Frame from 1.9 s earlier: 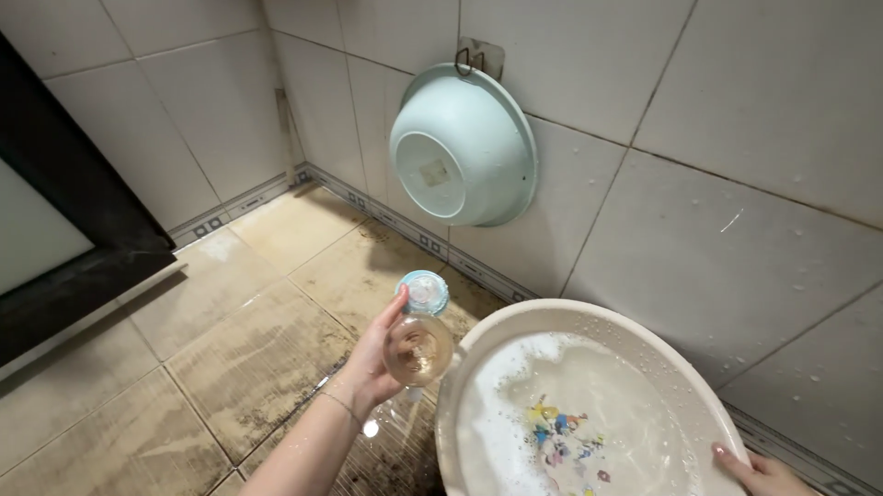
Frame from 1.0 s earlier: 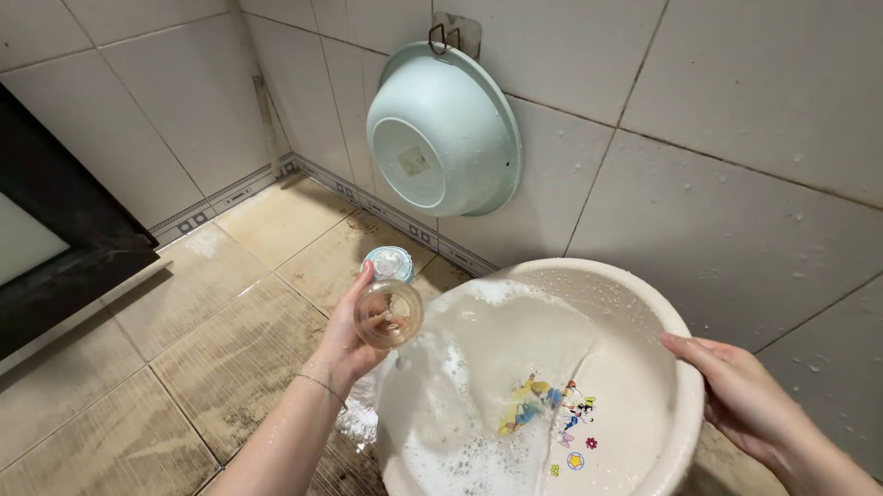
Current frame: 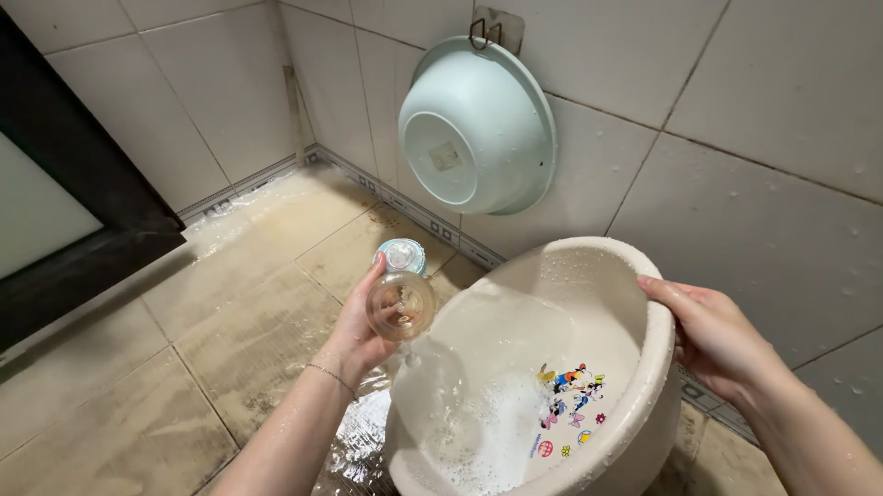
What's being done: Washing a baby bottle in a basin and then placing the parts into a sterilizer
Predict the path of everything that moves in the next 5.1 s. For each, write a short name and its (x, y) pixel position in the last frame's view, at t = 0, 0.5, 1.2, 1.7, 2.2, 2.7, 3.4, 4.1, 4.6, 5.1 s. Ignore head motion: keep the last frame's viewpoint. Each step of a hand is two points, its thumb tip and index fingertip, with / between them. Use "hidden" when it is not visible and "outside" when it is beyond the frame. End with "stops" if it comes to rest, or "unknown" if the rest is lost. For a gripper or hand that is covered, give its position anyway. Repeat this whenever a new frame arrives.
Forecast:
clear baby bottle with blue nipple collar and straw: (400, 295) (387, 292) (392, 301) (392, 310) (407, 315) (481, 337) (596, 256) (704, 149) (613, 246) (540, 293)
cream plastic basin with cartoon print: (538, 379) (505, 367) (515, 342) (506, 333) (570, 365) (603, 424) (593, 461) stops
left hand: (384, 254)/(396, 279) (370, 253)/(376, 279) (373, 260)/(391, 279) (374, 272)/(396, 288) (390, 274)/(401, 292) (468, 288)/(480, 308) (583, 197)/(606, 226) (689, 52)/(721, 108) (596, 178)/(588, 225) (531, 216)/(543, 274)
right hand: (638, 280)/(630, 305) (591, 250)/(604, 285) (555, 269)/(601, 301) (502, 320)/(546, 334) (663, 311)/(682, 335) (746, 421)/(749, 445) outside unknown

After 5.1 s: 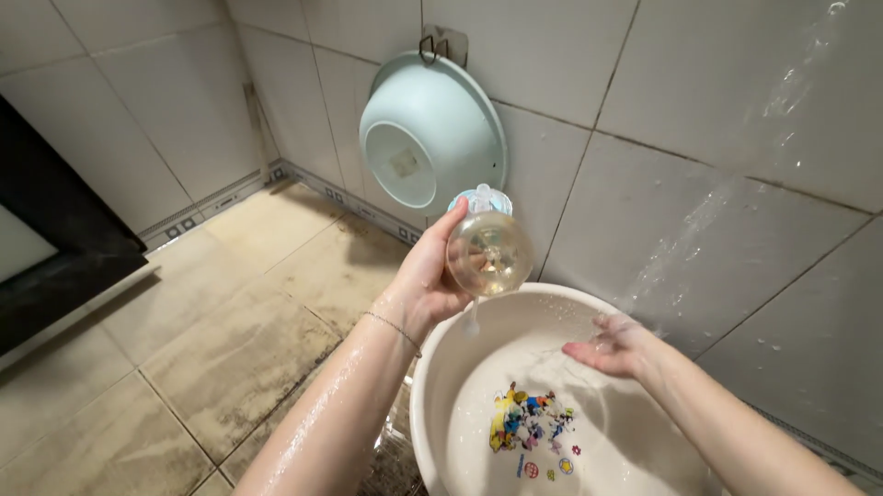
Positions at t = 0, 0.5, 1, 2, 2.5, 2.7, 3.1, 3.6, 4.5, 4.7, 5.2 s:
clear baby bottle with blue nipple collar and straw: (488, 247) (482, 244) (480, 242) (462, 243) (476, 238) (471, 244) (483, 240) (476, 249) (482, 255) (480, 254) (488, 253)
left hand: (474, 177)/(491, 231) (459, 193)/(486, 229) (457, 196)/(478, 230) (443, 194)/(460, 230) (452, 192)/(472, 223) (448, 195)/(471, 226) (459, 197)/(481, 226) (455, 206)/(473, 230) (462, 209)/(473, 242) stops
right hand: (598, 320)/(594, 345) (594, 292)/(561, 301) (570, 298)/(539, 318) (579, 329)/(557, 338) (473, 357)/(458, 360) (457, 351)/(440, 371) (605, 346)/(583, 342) (494, 417)/(492, 441) (546, 410)/(543, 438) (591, 342)/(571, 348) (610, 448)/(625, 451)

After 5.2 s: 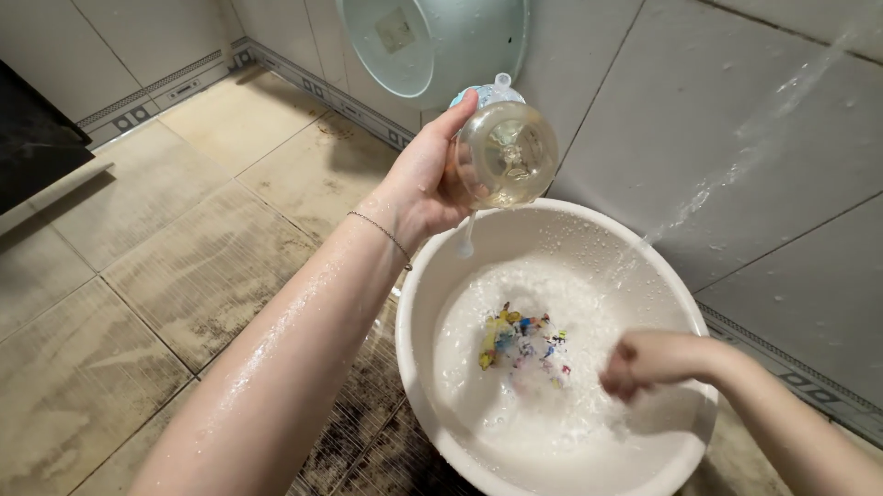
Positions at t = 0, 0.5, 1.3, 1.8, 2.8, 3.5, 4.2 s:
clear baby bottle with blue nipple collar and straw: (504, 150) (502, 152) (492, 152) (501, 155) (715, 93) (725, 97) (388, 78)
cream plastic basin with cartoon print: (555, 349) (555, 349) (555, 349) (555, 349) (555, 349) (579, 325) (594, 256)
left hand: (478, 90)/(485, 131) (473, 91)/(485, 134) (464, 93)/(477, 138) (471, 94)/(469, 141) outside/(709, 59) outside/(720, 12) outside/(417, 53)
right hand: (616, 379)/(633, 384) (618, 257)/(614, 271) (608, 250)/(605, 257) (624, 255)/(612, 275) (770, 224)/(731, 218) (829, 304)/(828, 269) (695, 187)/(664, 103)

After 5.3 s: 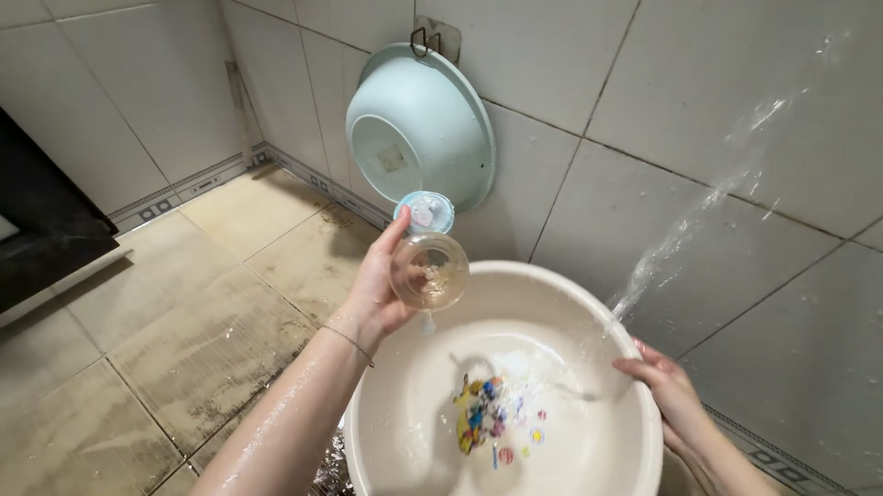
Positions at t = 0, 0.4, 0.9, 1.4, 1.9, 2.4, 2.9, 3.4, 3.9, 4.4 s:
clear baby bottle with blue nipple collar and straw: (428, 260) (440, 264) (414, 263) (411, 265) (410, 260) (410, 260) (409, 262) (442, 267) (592, 229) (759, 147)
left hand: (407, 207)/(429, 227) (421, 215)/(440, 234) (394, 221)/(412, 239) (389, 222)/(409, 240) (389, 218)/(412, 237) (388, 216)/(411, 233) (383, 220)/(408, 236) (418, 210)/(441, 229) (570, 142)/(602, 177) outside/(770, 71)
right hand: (611, 365)/(611, 335) (577, 368)/(582, 329) (569, 318)/(540, 322) (553, 316)/(522, 322) (459, 332)/(444, 349) (542, 345)/(521, 344) outside (525, 353)/(522, 360) outside unknown

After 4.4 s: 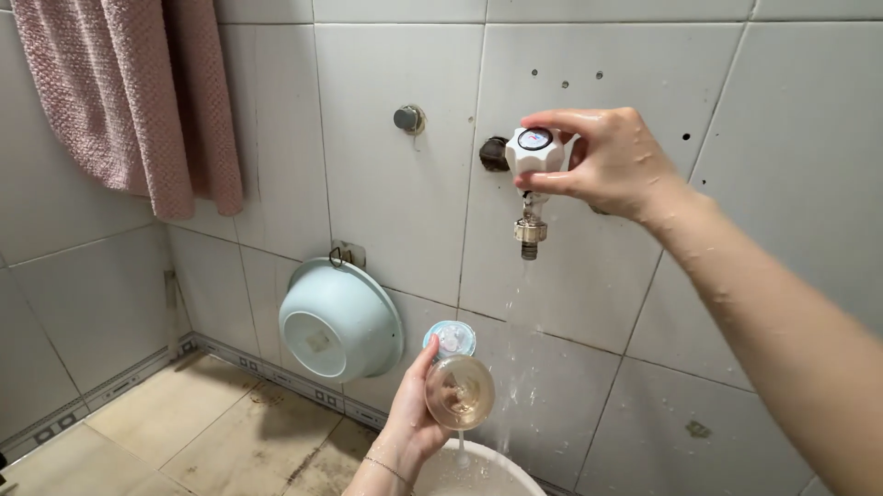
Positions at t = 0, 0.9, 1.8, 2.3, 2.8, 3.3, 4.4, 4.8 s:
clear baby bottle with blue nipple collar and straw: (458, 382) (377, 447) (326, 453) (316, 456) (315, 463) (301, 472) outside outside
cream plastic basin with cartoon print: (476, 475) outside (414, 471) (411, 470) (411, 471) (405, 482) (396, 464) (411, 443)
left hand: (437, 336)/(458, 354) (362, 399)/(376, 414) (313, 414)/(328, 427) (304, 421)/(319, 435) (301, 428)/(316, 441) (287, 435)/(303, 453) (262, 457)/(277, 463) (300, 460)/(311, 468)
right hand: (519, 186)/(525, 135) outside (414, 453)/(438, 460) (392, 476)/(414, 476) (389, 483)/(409, 481) (424, 454)/(427, 445) (467, 464)/(471, 460) (493, 467)/(494, 474)

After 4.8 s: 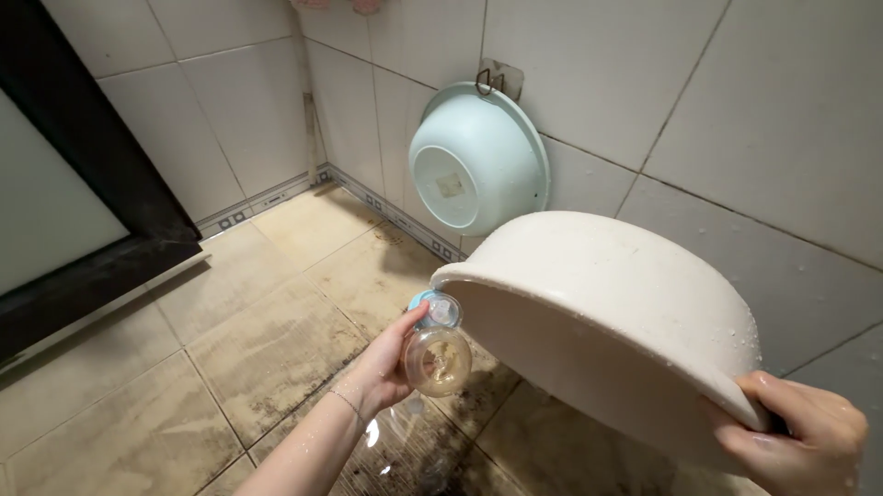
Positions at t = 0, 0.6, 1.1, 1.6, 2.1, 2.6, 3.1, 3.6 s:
clear baby bottle with blue nipple collar and straw: (436, 351) (425, 341) (437, 234) (433, 186) (402, 176) (700, 176) outside hidden
cream plastic basin with cartoon print: (600, 331) (608, 361) (579, 324) (529, 285) (551, 284) outside hidden hidden
left hand: (430, 305)/(441, 317) (418, 291)/(434, 303) (435, 186)/(448, 212) (432, 132)/(447, 167) (407, 110)/(423, 151) (740, 88)/(766, 162) unknown
right hand: (732, 405)/(738, 416) (713, 344)/(735, 358) (640, 290)/(669, 304) (590, 240)/(615, 253) (615, 222)/(631, 240) outside unknown

